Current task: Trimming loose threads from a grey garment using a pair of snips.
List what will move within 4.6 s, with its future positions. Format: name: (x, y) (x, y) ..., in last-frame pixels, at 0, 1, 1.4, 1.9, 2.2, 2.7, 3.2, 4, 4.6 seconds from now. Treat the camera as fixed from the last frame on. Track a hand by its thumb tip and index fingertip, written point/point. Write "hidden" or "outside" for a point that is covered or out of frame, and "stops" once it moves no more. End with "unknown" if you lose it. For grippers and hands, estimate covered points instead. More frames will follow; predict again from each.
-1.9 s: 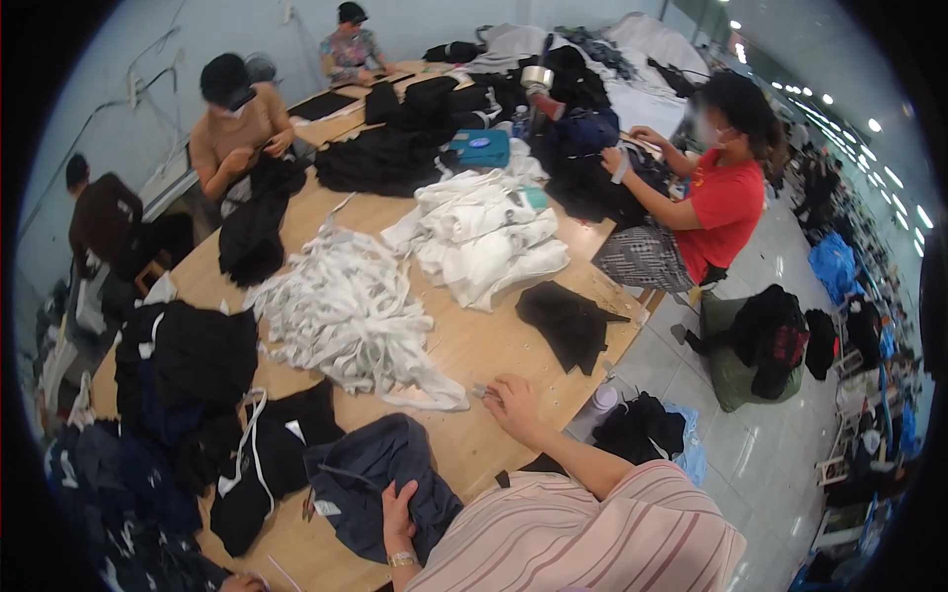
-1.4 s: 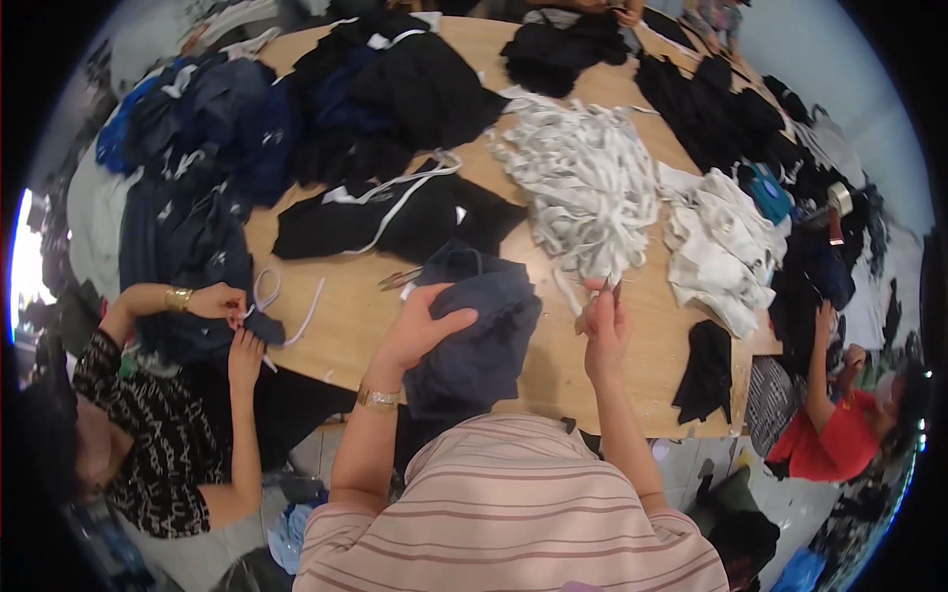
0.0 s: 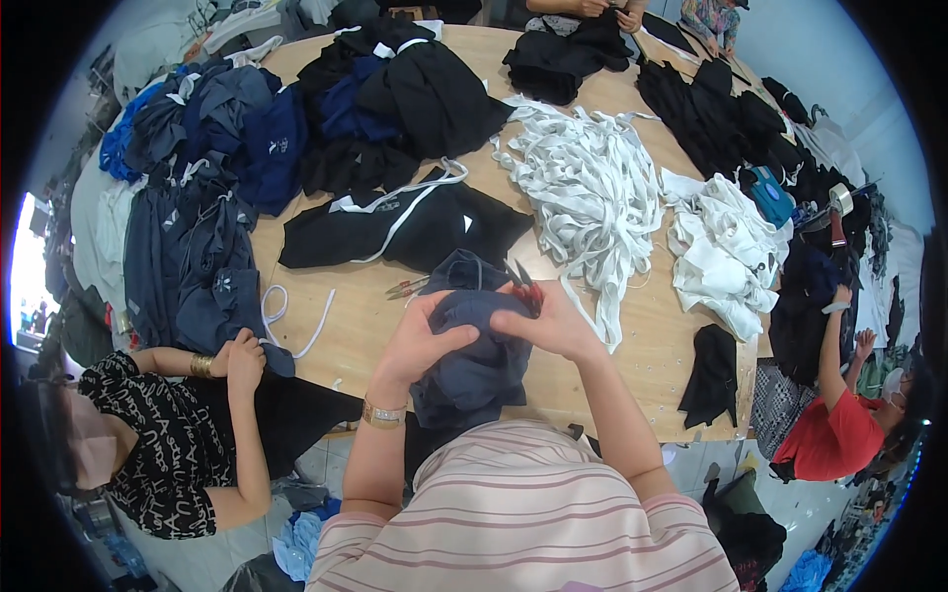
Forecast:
red-handled thread snips: (524, 284) (550, 280) (524, 287) (567, 301) (542, 303) (516, 317) stops
left hand: (475, 333)/(476, 303) (493, 338)/(498, 310) (497, 322)/(508, 303) (487, 313)/(495, 311) (478, 313)/(486, 306) (481, 313)/(486, 312) stops
right hand: (493, 308)/(494, 305) (515, 287)/(519, 290) (492, 294)/(491, 302) (549, 295)/(513, 290) (524, 312)/(511, 294) (508, 322)/(502, 299) (505, 329)/(502, 304) stops

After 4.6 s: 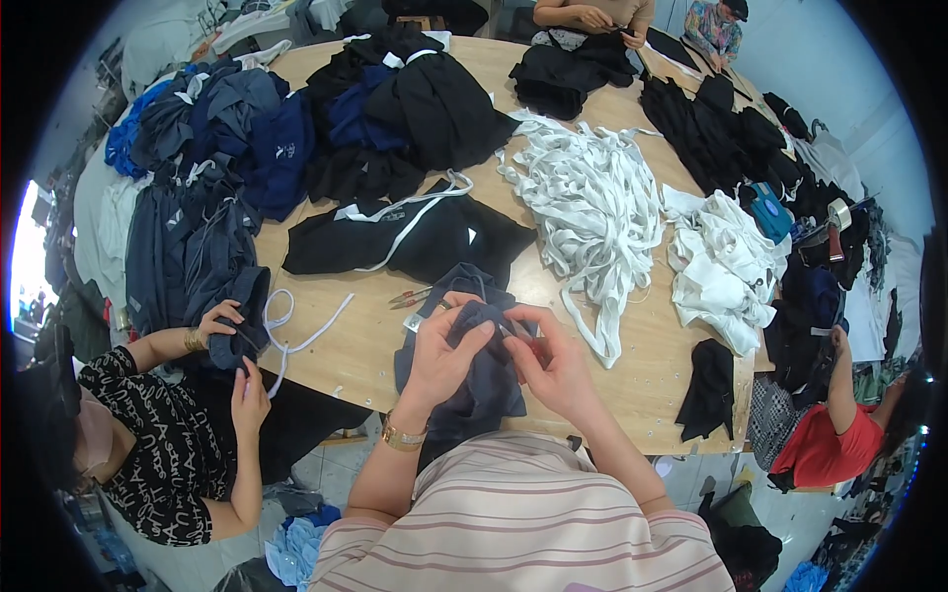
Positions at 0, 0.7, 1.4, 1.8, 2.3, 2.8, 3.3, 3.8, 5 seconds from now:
red-handled thread snips: (520, 333) (523, 336) (528, 335) (530, 342) (532, 340) (533, 348) stops
left hand: (489, 328)/(494, 327) (491, 329)/(497, 326) (498, 333)/(497, 319) (498, 333)/(497, 319) (499, 332)/(498, 323) (503, 338)/(499, 325) (506, 340)/(506, 328) (503, 338)/(507, 331) (502, 341)/(512, 335)
right hand: (511, 343)/(511, 316) (512, 348)/(515, 319) (515, 345)/(515, 323) (522, 342)/(518, 322) (517, 345)/(515, 320) (539, 328)/(513, 316) (542, 330)/(518, 316) (535, 342)/(524, 320) (528, 351)/(526, 326)

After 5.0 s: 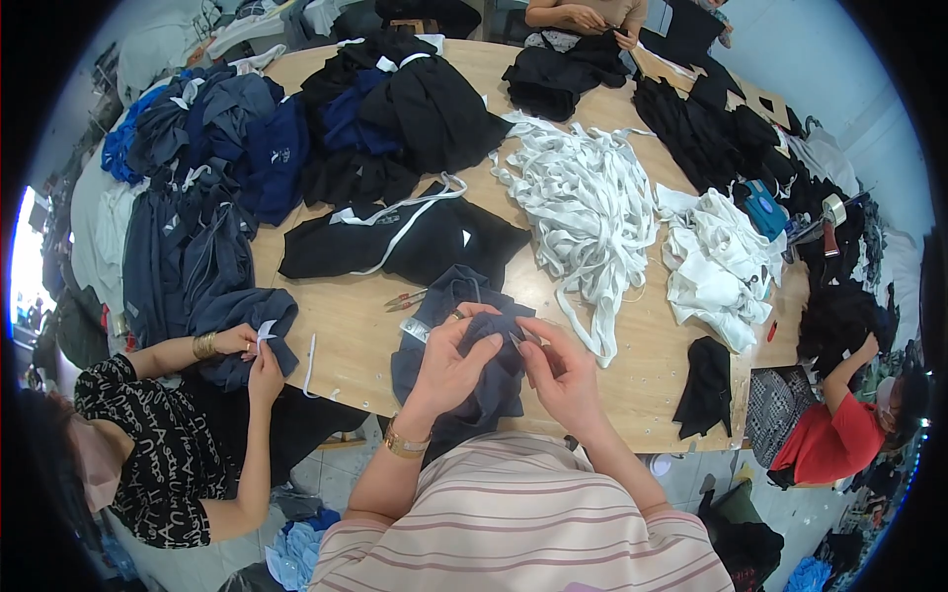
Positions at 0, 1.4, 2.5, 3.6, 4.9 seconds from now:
red-handled thread snips: (529, 348) (536, 351) (540, 354) (521, 355) (548, 348)

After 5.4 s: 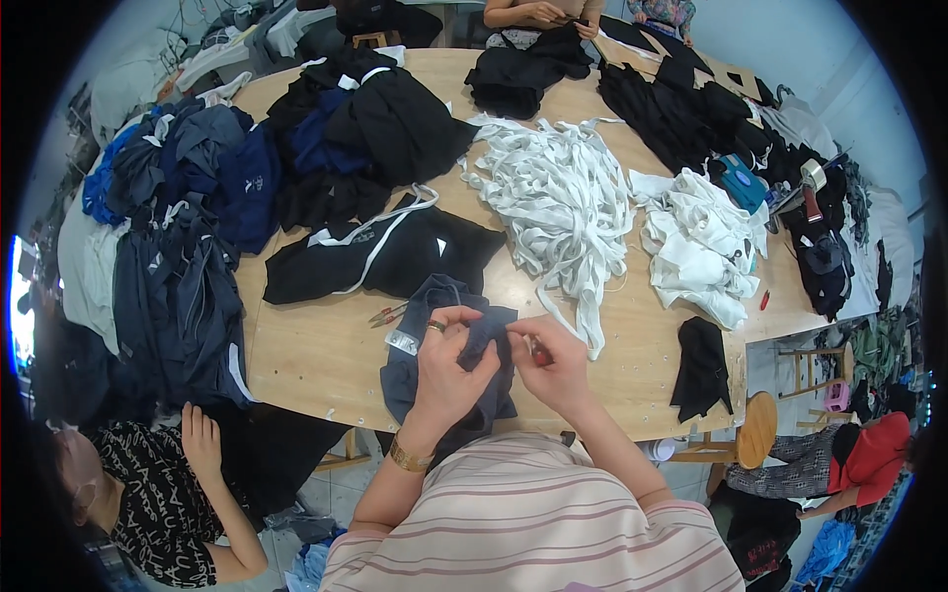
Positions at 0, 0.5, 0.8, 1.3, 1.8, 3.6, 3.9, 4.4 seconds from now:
grey garment: (456, 360) (457, 363) (470, 381) (479, 387) (490, 363) (459, 366) stops
red-handled thread snips: (536, 351) (560, 313) (506, 327) (521, 327) (577, 300) (532, 335) (529, 361) (516, 338)
left hand: (492, 348)/(481, 337) (485, 359)/(491, 343) (468, 366)/(468, 347) (467, 355)/(464, 341) (483, 337)/(491, 324) stops
right hand: (513, 343)/(516, 327) (535, 306)/(530, 306) (481, 338)/(471, 336) (492, 365)/(507, 350) (546, 323)/(557, 307) (508, 328)/(502, 314) (504, 355)/(494, 333) (506, 337)/(492, 321)

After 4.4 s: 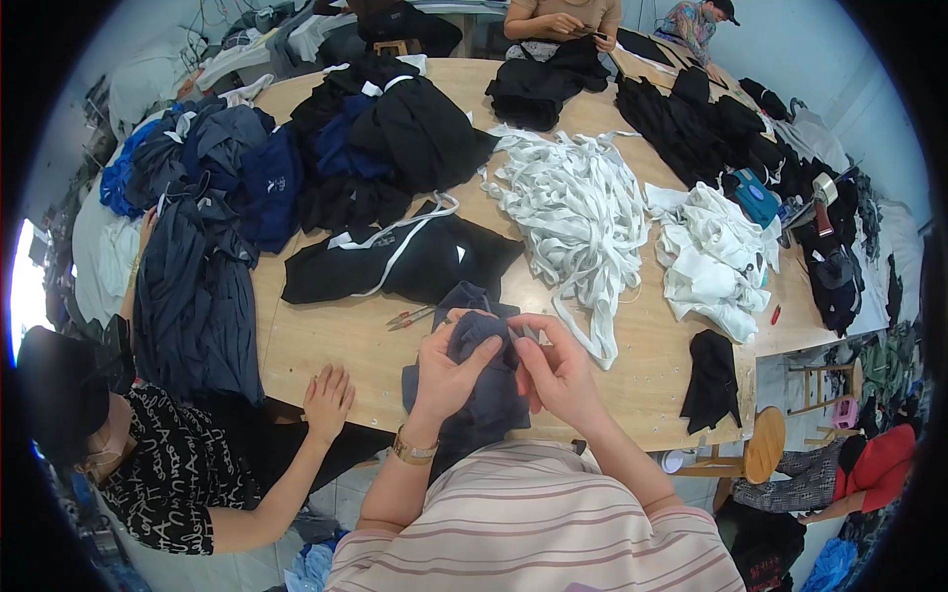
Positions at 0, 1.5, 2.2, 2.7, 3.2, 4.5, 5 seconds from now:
red-handled thread snips: (533, 343) (526, 345) (530, 357) (526, 368) (532, 361) stops

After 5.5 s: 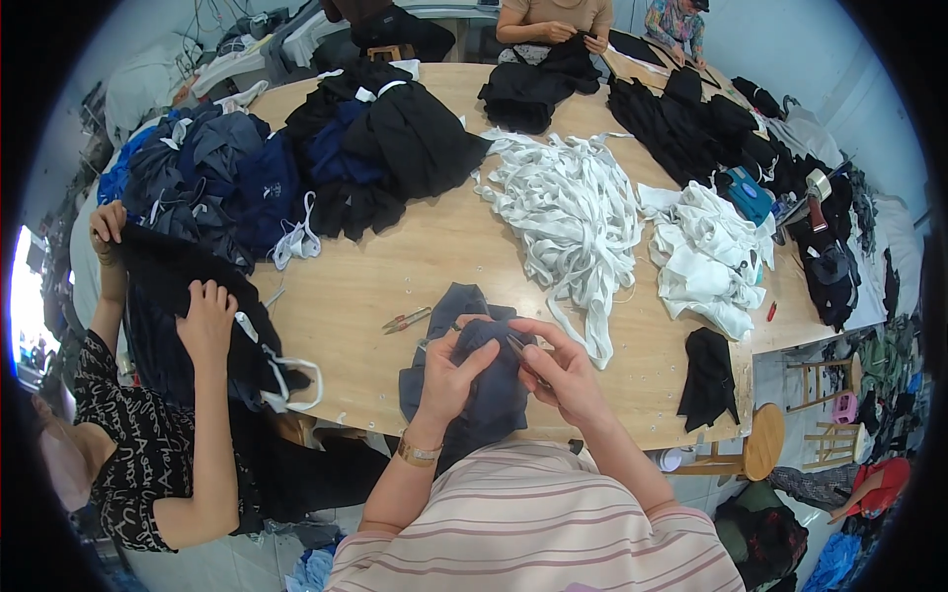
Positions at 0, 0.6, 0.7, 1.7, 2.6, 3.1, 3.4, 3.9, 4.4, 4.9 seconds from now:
grey garment: (472, 373) (497, 379) (502, 400) (563, 413) (512, 402) (522, 399) (530, 398) (555, 397) (553, 408) (553, 411)
red-handled thread snips: (530, 364) (531, 363) (538, 367) (583, 394) (587, 426) (629, 392) (573, 402) (581, 391) (589, 386) (580, 408)
left hand: (493, 347)/(497, 335) (498, 348)/(499, 327) (489, 345)/(486, 322) (566, 381)/(560, 371) (568, 407)/(569, 395) (567, 408)/(568, 394) (530, 370)/(523, 345) (562, 341)/(558, 338) (561, 365)/(559, 361) (540, 391)/(537, 376)
right hand: (527, 349)/(512, 325) (536, 353)/(518, 328) (531, 353)/(514, 330) (589, 398)/(577, 363) (591, 417)/(580, 389) (619, 398)/(611, 382) (569, 407)/(578, 403) (576, 400)/(588, 396) (582, 394)/(594, 391) (568, 404)/(572, 392)

